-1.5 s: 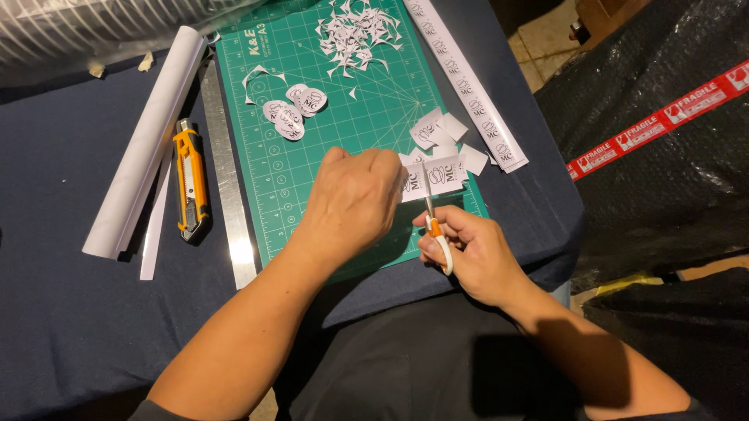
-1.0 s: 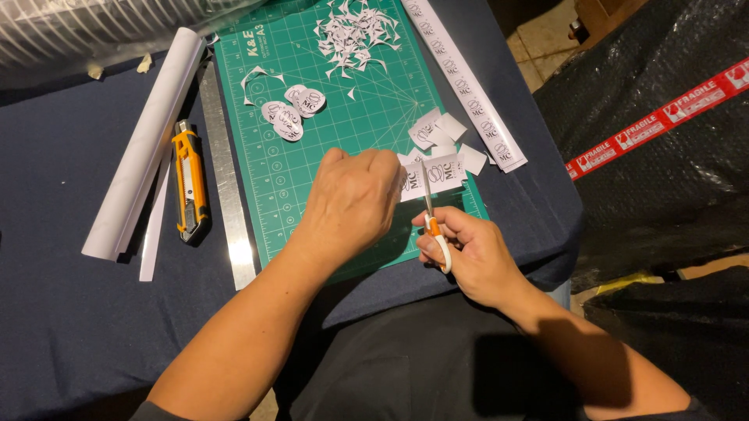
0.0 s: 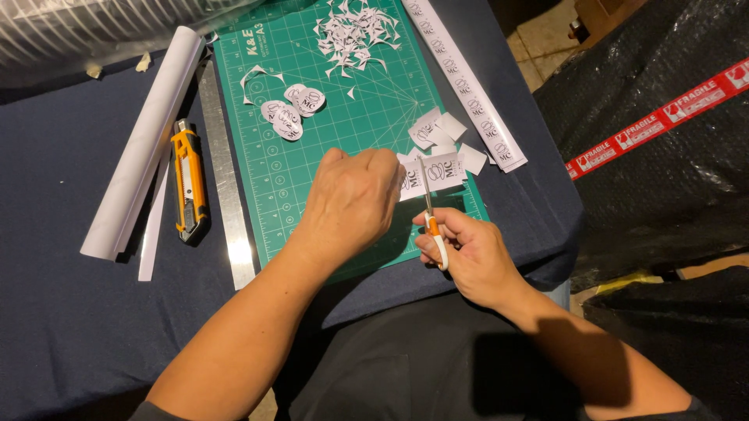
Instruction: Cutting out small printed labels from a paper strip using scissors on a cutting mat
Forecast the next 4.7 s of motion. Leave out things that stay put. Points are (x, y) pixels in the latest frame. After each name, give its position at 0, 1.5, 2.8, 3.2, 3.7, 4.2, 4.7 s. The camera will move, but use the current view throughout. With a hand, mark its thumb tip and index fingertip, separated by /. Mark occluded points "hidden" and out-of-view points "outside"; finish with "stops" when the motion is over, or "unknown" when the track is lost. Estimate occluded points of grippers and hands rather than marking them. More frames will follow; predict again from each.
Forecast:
orange and white scissors: (431, 222) (432, 226) (430, 224) (430, 224) (486, 162) (433, 219) (429, 218)
left hand: (393, 171)/(389, 182) (393, 172)/(387, 184) (390, 171)/(388, 184) (390, 172)/(387, 182) (401, 175)/(401, 174) (406, 168)/(406, 171) (411, 168)/(411, 171)
right hand: (416, 240)/(415, 225) (416, 245)/(413, 227) (414, 242)/(413, 228) (414, 242)/(413, 225) (454, 175)/(464, 153) (417, 238)/(413, 218) (413, 236)/(409, 217)

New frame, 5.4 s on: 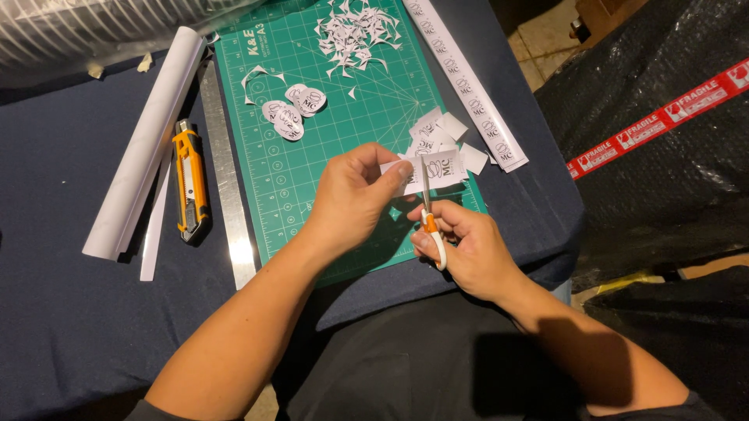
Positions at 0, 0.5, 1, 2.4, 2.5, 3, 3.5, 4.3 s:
orange and white scissors: (429, 219) (427, 219) (427, 219) (575, 167) (580, 167) (589, 170) (589, 169) (533, 154)
pile of square cut labels: (439, 133) (439, 133) (439, 133) (442, 98) (436, 98) (414, 100) stops
left hand: (412, 169)/(412, 171) (414, 167)/(414, 171) (410, 170)/(411, 175) (463, 119)/(433, 64) (464, 122)/(476, 88) (500, 128)/(479, 130) (505, 157)/(484, 128) (497, 150)/(487, 123)
right hand: (412, 238)/(409, 220) (410, 239)/(409, 221) (411, 238)/(410, 222) (559, 169)/(552, 156) (564, 167)/(555, 156) (574, 170)/(567, 158) (576, 169)/(566, 156) (512, 166)/(528, 142)

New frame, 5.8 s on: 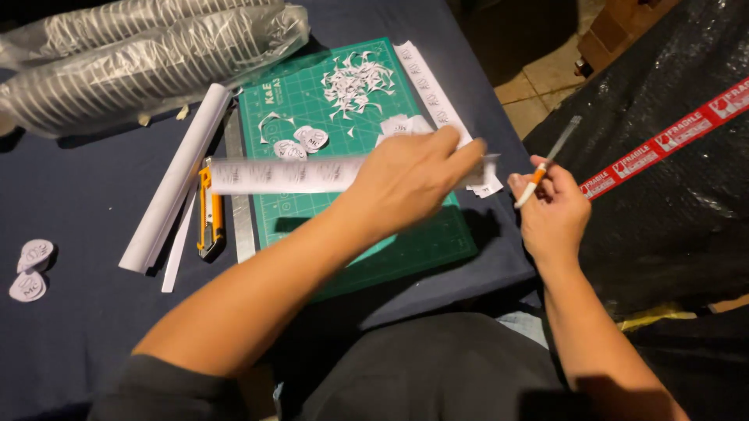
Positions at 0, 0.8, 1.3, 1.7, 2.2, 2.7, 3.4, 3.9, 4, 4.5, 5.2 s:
orange and white scissors: (541, 172) (464, 217) (437, 239) stops
long printed label strip: (345, 174) (335, 193) (346, 200) (349, 203) (348, 202) (347, 203) (349, 204) (348, 204) (348, 205) (349, 205) (332, 209)
left hand: (448, 161)/(473, 146) (387, 174)/(379, 182) (397, 179)/(384, 193) (399, 181)/(388, 195) (397, 180)/(389, 196) (399, 182)/(389, 197) (398, 182)/(389, 198) (398, 182)/(389, 197) (398, 182)/(390, 197) (396, 181)/(388, 198) (399, 187)/(389, 201)
right hand: (514, 178)/(530, 160) (443, 229)/(442, 221) (418, 258)/(421, 231) (419, 255)/(420, 229) stops

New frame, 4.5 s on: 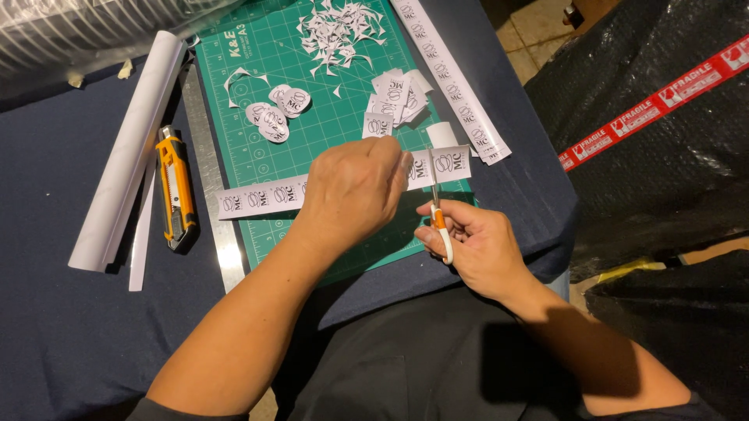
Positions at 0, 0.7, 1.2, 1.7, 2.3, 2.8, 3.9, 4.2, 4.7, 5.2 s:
orange and white scissors: (438, 214) (437, 212) (486, 164) (439, 217) (430, 219) (429, 218) (429, 215) (432, 214) (488, 161) (430, 224)
long printed label strip: (345, 185) (326, 190) (349, 189) (339, 182) (346, 189) (348, 189) (348, 193) (330, 195) (361, 185) (363, 186)
left hand: (399, 153)/(390, 173) (403, 160)/(391, 177) (409, 167)/(394, 176) (391, 155)/(380, 168) (401, 158)/(388, 174) (399, 156)/(389, 176) (396, 155)/(392, 182) (398, 157)/(390, 181) (402, 162)/(391, 174) (399, 163)/(389, 176)
right hand: (419, 232)/(420, 211) (420, 230)/(421, 209) (454, 175)/(464, 152) (419, 237)/(419, 212) (411, 242)/(411, 218) (412, 238)/(411, 218) (413, 233)/(412, 215) (412, 231)/(413, 210) (457, 173)/(464, 152) (412, 245)/(413, 221)

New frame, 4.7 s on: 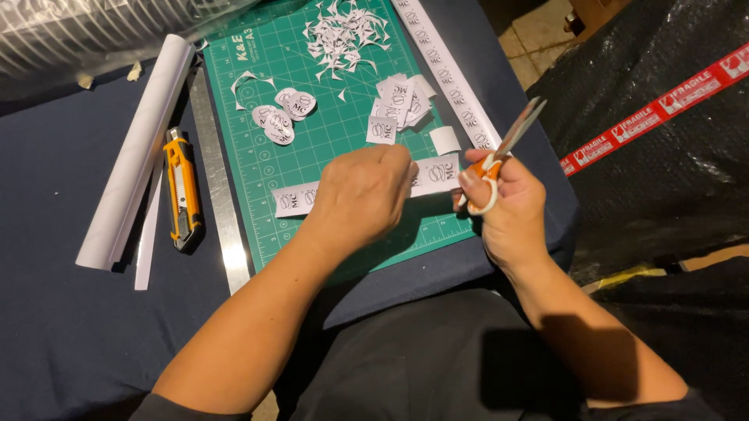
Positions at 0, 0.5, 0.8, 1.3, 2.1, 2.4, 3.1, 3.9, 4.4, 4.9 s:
orange and white scissors: (491, 165) (434, 226) (434, 224) (434, 222) (434, 219) (432, 218) (493, 165) (434, 225) stops
long printed label strip: (366, 187) (369, 188) (370, 188) (370, 188) (372, 192) (369, 191) (377, 189) stops
right hand: (461, 176)/(468, 156) (415, 247)/(417, 223) (416, 244)/(416, 224) (414, 241)/(415, 224) (417, 236)/(417, 219) (415, 236)/(417, 219) (461, 174)/(472, 154) (415, 246)/(416, 223) stops

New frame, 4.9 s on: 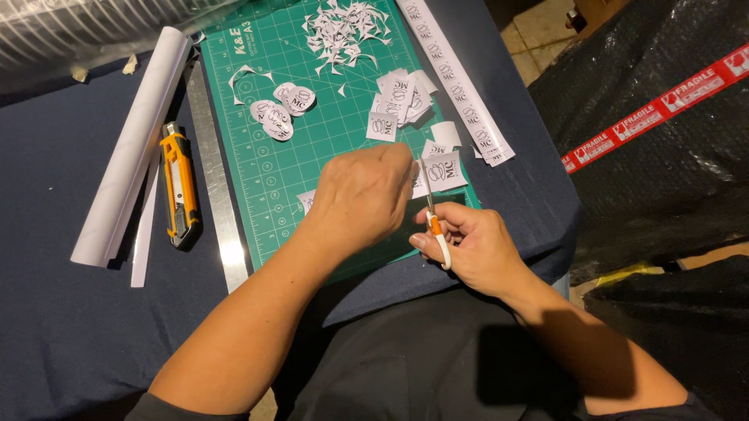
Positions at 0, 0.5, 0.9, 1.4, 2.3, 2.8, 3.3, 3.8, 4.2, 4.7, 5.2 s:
orange and white scissors: (433, 222) (431, 220) (444, 210) (482, 170) (492, 170) (463, 195) (437, 217) stops
long printed label strip: (380, 188) (380, 190) (364, 196) (422, 176) (429, 182) (411, 156) (419, 171) stops
left hand: (404, 163)/(400, 180) (404, 166)/(398, 183) (406, 167)/(399, 180) (402, 165)/(402, 177) (414, 173)/(413, 180) (395, 150)/(382, 161) (403, 161)/(390, 167) (401, 158)/(394, 170) stops
right hand: (415, 242)/(416, 223) (416, 239)/(417, 223) (421, 227)/(424, 213) (452, 182)/(457, 162) (458, 178)/(473, 153) (437, 206)/(436, 204) (416, 239)/(416, 211) (416, 237)/(416, 214) stops

